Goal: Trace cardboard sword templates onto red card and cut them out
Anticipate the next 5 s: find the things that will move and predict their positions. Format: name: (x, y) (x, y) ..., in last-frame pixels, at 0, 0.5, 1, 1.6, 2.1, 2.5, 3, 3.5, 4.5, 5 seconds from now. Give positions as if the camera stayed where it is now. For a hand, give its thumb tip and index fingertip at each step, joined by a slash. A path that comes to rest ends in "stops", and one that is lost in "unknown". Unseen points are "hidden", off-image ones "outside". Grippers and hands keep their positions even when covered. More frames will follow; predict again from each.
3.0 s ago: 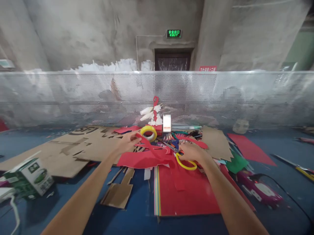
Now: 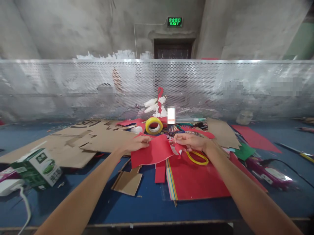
large cut piece of red card: (152, 150) (134, 129) (159, 154) stops
cardboard sword template: (130, 178) (130, 178) (130, 178) (129, 163) (144, 165) (146, 167) (141, 160) (141, 159) (136, 157) (133, 155)
short red card strip: (160, 172) (166, 160) (176, 143) (177, 153) (171, 149) (165, 156) (166, 144) hidden hidden hidden
left hand: (152, 145)/(147, 145) (147, 135)/(146, 134) (153, 149)/(146, 147) (145, 138)/(142, 135) (161, 140)/(162, 138) (165, 148)/(171, 143) (163, 147)/(164, 132) (160, 147)/(167, 133) (155, 146)/(159, 146) (157, 143)/(161, 136)
right hand: (176, 142)/(177, 143) (183, 142)/(183, 143) (186, 135)/(186, 136) (186, 133)/(186, 132) (181, 128)/(181, 128) (176, 130)/(179, 130) (180, 124)/(179, 123) (178, 126)/(176, 125) (180, 126)/(177, 126) (180, 124)/(176, 124)

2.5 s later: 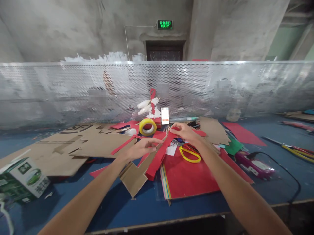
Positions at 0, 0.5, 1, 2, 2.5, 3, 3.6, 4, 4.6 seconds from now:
cardboard sword template: (138, 170) (134, 162) (133, 162) (129, 160) (125, 158) (129, 153) (131, 139) (130, 133) (127, 124)
short red card strip: (159, 157) (160, 144) hidden hidden hidden hidden hidden hidden hidden
left hand: (158, 149)/(164, 143) (156, 148)/(158, 133) (153, 148)/(160, 134) (148, 148)/(153, 147) (151, 144)/(155, 137) (164, 136)/(162, 139) (157, 133)/(153, 138) (149, 133)/(154, 133) (149, 137)/(157, 132)
right hand: (169, 130)/(172, 131) (172, 124)/(172, 123) (170, 127)/(169, 126) (172, 126)/(170, 126) (172, 125)/(169, 125) (167, 127)/(164, 128) (165, 133)/(163, 133) (165, 126)/(161, 129) (162, 130)/(160, 133)

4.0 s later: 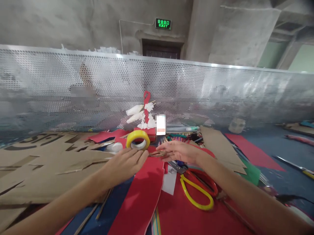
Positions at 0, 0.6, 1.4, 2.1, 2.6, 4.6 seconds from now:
cardboard sword template: (96, 183) (92, 166) (101, 177) (98, 184) (97, 184) (112, 204)
left hand: (138, 158)/(146, 155) (138, 167)/(150, 158) (131, 169)/(127, 169) (102, 185)/(113, 181) (103, 183)/(112, 180) (151, 187)/(161, 189)
right hand: (162, 147)/(156, 150) (158, 155)/(154, 157) (158, 156)/(156, 157) (152, 166)/(152, 168) (153, 166)/(155, 167) (166, 181)/(166, 176)

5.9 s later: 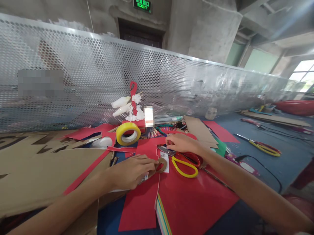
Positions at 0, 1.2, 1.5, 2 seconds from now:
right hand: (168, 147)/(169, 147) (165, 141)/(161, 134) (165, 144)/(161, 138) (153, 136)/(146, 138)

